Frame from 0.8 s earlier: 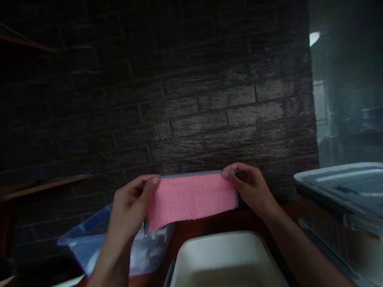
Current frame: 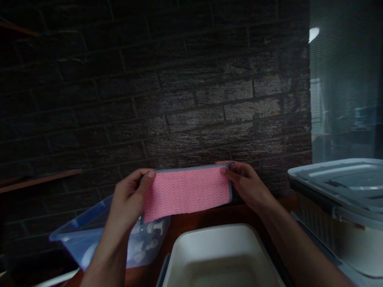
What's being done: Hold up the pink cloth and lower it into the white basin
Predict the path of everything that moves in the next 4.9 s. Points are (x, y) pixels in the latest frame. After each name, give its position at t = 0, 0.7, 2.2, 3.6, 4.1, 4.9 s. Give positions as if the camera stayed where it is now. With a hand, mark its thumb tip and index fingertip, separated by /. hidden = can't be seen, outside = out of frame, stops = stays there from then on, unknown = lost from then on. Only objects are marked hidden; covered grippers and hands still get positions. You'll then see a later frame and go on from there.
pink cloth with grey trim: (188, 191) (203, 193) (210, 185) (189, 180) (189, 172) (194, 179)
left hand: (155, 173)/(157, 176) (168, 180)/(170, 178) (174, 176)/(173, 184) (151, 169)/(151, 167) (156, 169)/(150, 172) (164, 172)/(158, 161)
right hand: (220, 168)/(219, 171) (234, 156)/(240, 175) (246, 154)/(250, 172) (226, 165)/(228, 172) (234, 161)/(223, 164) (226, 165)/(224, 160)

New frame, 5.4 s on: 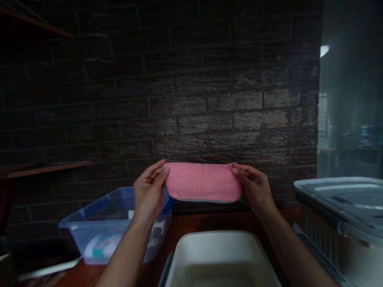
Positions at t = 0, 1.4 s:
pink cloth with grey trim: (203, 183) (219, 233)
left hand: (170, 169)/(164, 160) (190, 202)/(187, 209)
right hand: (234, 171)/(233, 165) (247, 197)/(246, 205)

